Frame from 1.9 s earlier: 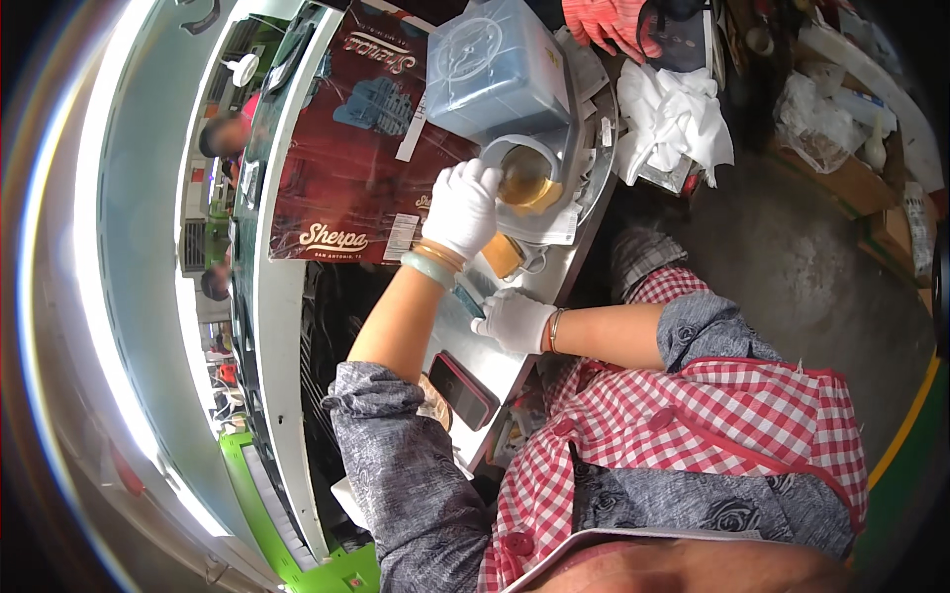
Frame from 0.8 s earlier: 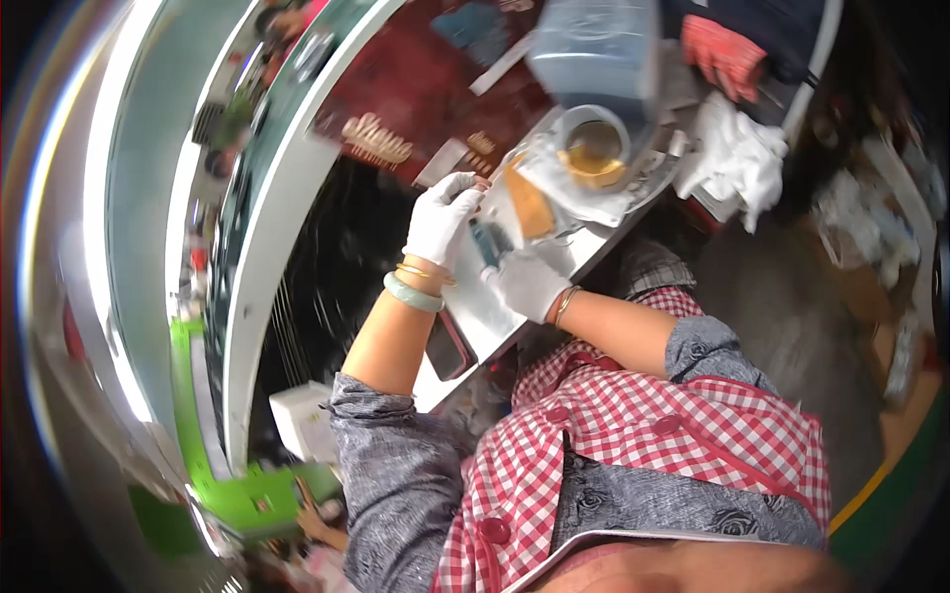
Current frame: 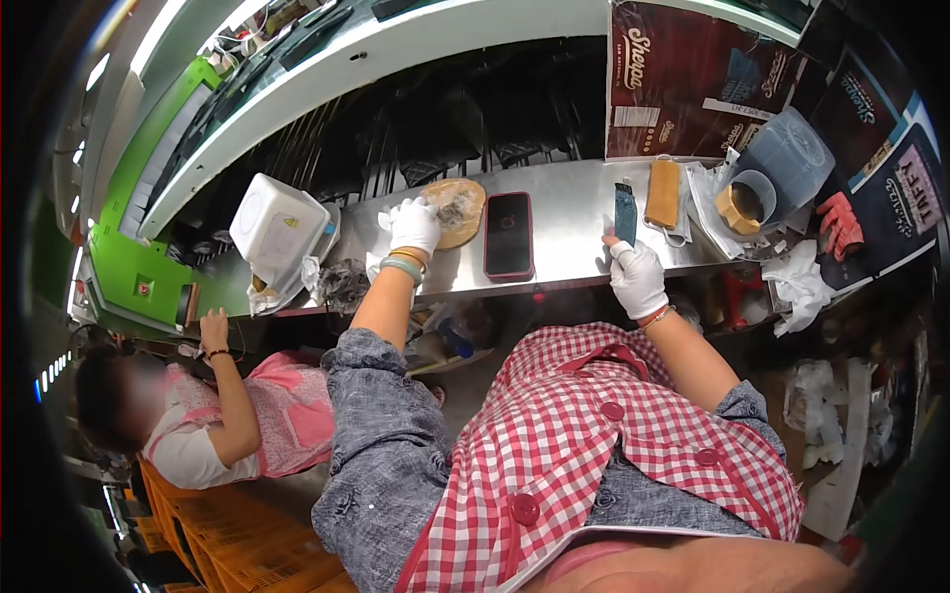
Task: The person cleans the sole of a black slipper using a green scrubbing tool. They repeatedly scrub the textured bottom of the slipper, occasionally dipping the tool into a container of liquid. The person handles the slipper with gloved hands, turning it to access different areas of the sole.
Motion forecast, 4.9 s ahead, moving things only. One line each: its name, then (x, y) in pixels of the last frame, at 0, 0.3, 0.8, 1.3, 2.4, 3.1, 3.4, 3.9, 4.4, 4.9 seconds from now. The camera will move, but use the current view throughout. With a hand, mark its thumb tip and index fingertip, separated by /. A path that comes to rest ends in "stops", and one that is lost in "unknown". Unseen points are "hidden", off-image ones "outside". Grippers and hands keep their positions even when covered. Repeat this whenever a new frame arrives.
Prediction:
green scrubbing brush: (625, 215) (629, 211) (734, 148) (775, 129) (778, 121) stops
left hand: (436, 219)/(433, 216) (435, 226)/(441, 217) (489, 194)/(492, 185) (515, 206)/(512, 202) (694, 183)/(696, 183) (690, 173)/(684, 172) (695, 171)/(694, 175) (698, 173)/(696, 175) (696, 172)/(696, 172) (693, 170)/(686, 169)
right hand: (613, 251)/(605, 241) (627, 248)/(613, 234) (723, 189)/(718, 166) (752, 156)/(754, 134) (754, 152)/(767, 136) (759, 152)/(763, 134) stops

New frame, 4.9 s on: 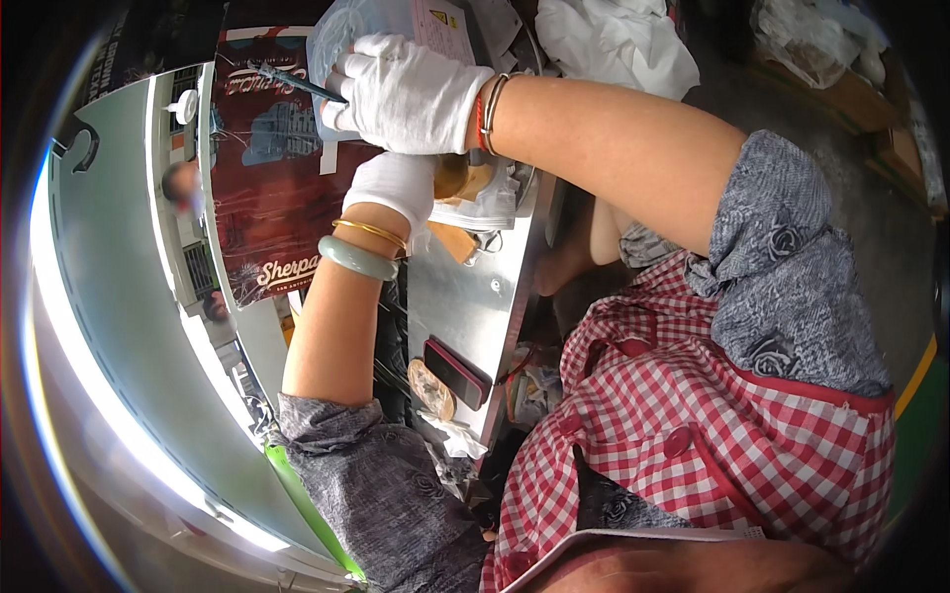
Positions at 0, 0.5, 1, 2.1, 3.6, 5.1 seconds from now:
green scrubbing brush: (306, 86) (295, 99) (300, 96) (301, 82) (292, 103) (299, 97)
left hand: (413, 188)/(416, 185) (413, 197)/(415, 193) (417, 190)/(418, 184) (405, 189)/(415, 174) (405, 186)/(401, 184) (367, 187)/(361, 173)

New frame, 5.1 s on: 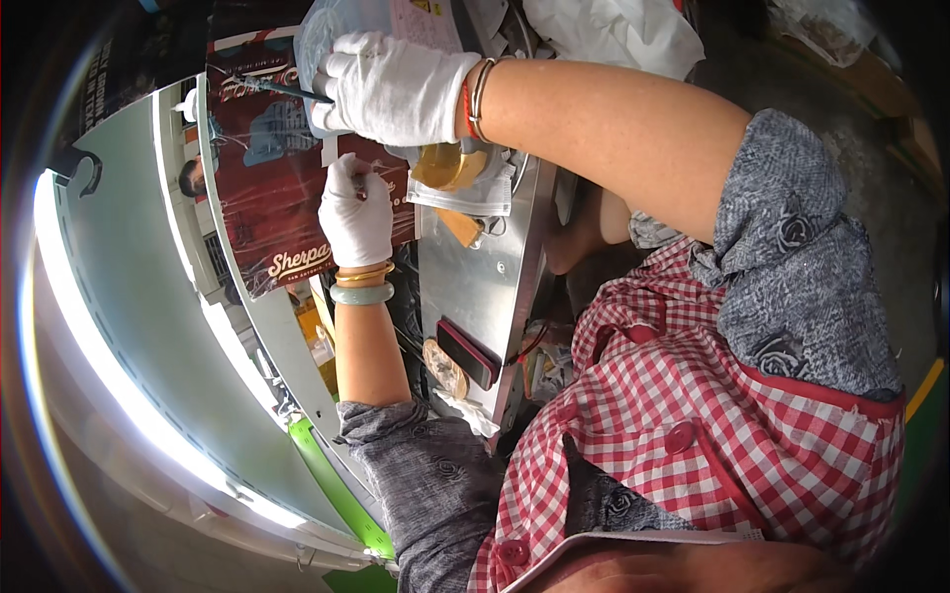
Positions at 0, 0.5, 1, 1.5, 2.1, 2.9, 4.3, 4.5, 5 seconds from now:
green scrubbing brush: (294, 92) (282, 111) (269, 134) (255, 162) (283, 156) (346, 294) (388, 290) stops
black slipper sole: hidden hidden hidden hidden hidden hidden (229, 334) (223, 331) (237, 368)
left hand: (370, 173)/(364, 160) (371, 309)/(359, 302) (424, 366)/(411, 354) (445, 365)/(429, 353) (448, 375)/(428, 368) (533, 314)/(516, 306) (229, 356)/(228, 343) (238, 338)/(233, 339) (240, 384)/(240, 376)
right hand: (353, 112)/(327, 105) (343, 132)/(332, 126) (339, 131)/(308, 130) (349, 104)/(317, 107) (384, 90)/(343, 92) (428, 129)/(449, 119) (449, 105)/(465, 99) (436, 113)/(455, 102) (426, 116)/(449, 102)

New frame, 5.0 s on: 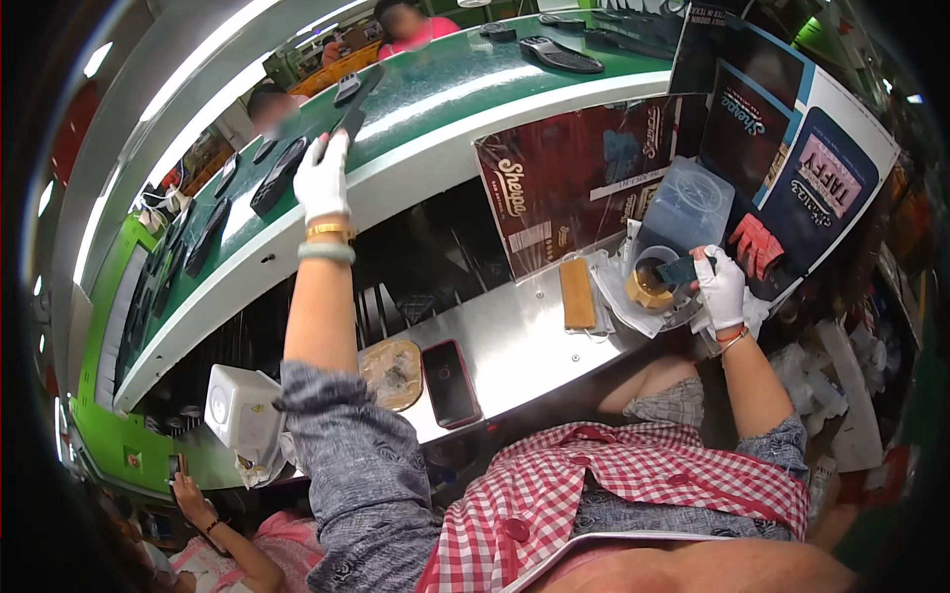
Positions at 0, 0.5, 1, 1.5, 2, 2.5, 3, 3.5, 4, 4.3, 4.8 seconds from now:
green scrubbing brush: (678, 271) (662, 277) stops
black slipper sole: (346, 133) (503, 323) (528, 341) stops
left hand: (334, 141)/(321, 140) (512, 389)/(481, 360) (509, 359)/(509, 356) (522, 358)/(522, 355) (512, 368)/(528, 366) (524, 378)/(536, 369) (520, 401)/(515, 386) (381, 383)/(377, 379) (374, 388)/(372, 385) stops
right hand: (693, 250)/(691, 255) (685, 256)/(684, 257) (685, 267)/(687, 265) (653, 344)/(648, 343) (554, 367)/(549, 361) (552, 373)/(549, 374) (528, 385)/(518, 391) (529, 448)/(520, 452) (540, 442)/(534, 450) stops

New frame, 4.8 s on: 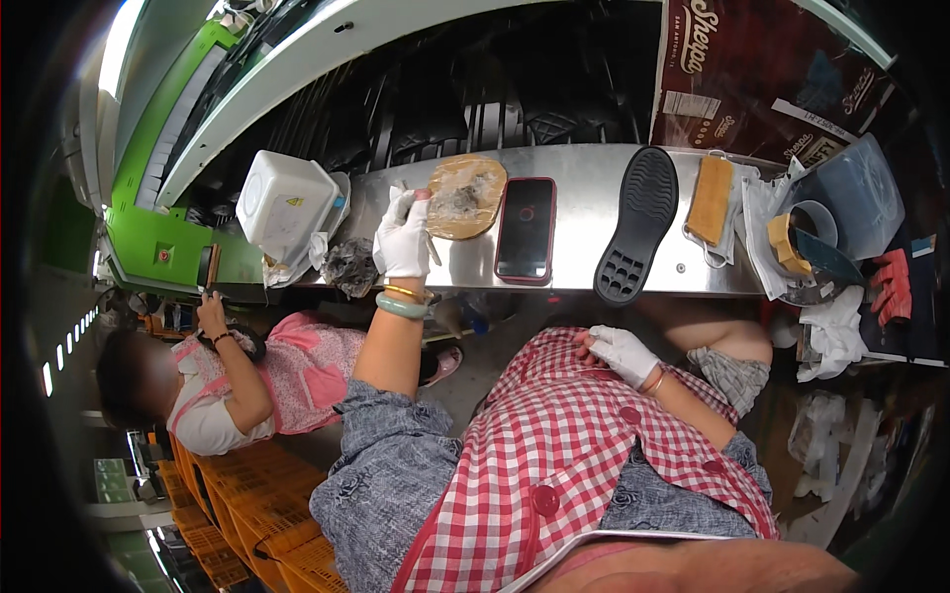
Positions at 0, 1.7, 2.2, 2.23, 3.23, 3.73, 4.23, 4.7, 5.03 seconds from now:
left hand: (423, 196)/(426, 192) (605, 305)/(601, 299) (611, 308)/(608, 304) (612, 307)/(608, 303) (620, 300)/(618, 297) (622, 309)/(619, 305) (631, 313)/(630, 315) (626, 309)/(627, 310) (631, 326)/(635, 321)
right hand: (588, 340)/(578, 343) (610, 297)/(613, 294) (616, 307)/(616, 303) (616, 307)/(616, 302) (633, 300)/(628, 300) (637, 310)/(637, 306) (645, 324)/(651, 323) (670, 329)/(674, 328) (661, 325)/(663, 326)

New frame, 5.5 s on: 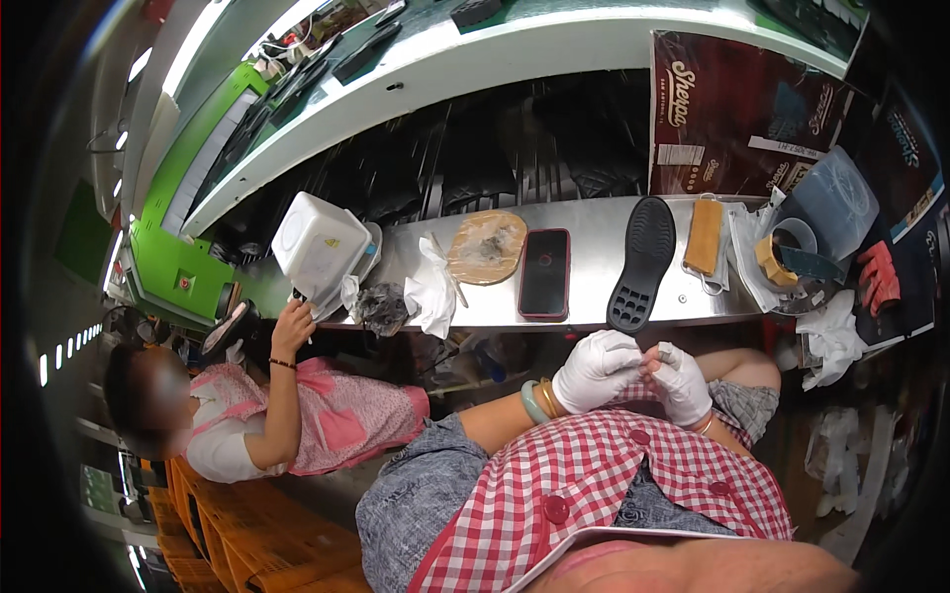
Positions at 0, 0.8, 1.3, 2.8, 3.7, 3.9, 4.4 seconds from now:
green scrubbing brush: (810, 265) (810, 265) (810, 265) (810, 265) (810, 265) (827, 314) (819, 285)
black slipper sole: (643, 265) (643, 265) (643, 265) (643, 265) (636, 290) (626, 297) (634, 303)
left hand: (637, 374)/(641, 360) (533, 367)/(531, 355) (589, 359)/(591, 351) (591, 316)/(574, 286) (625, 329)/(616, 282) (594, 300)/(617, 305) (608, 303)/(647, 315)
right hand: (650, 361)/(644, 358) (628, 361)/(628, 366) (640, 349)/(635, 352) (828, 336)/(824, 320) (839, 333)/(843, 321) (842, 324)/(843, 313) (829, 283)/(829, 275)

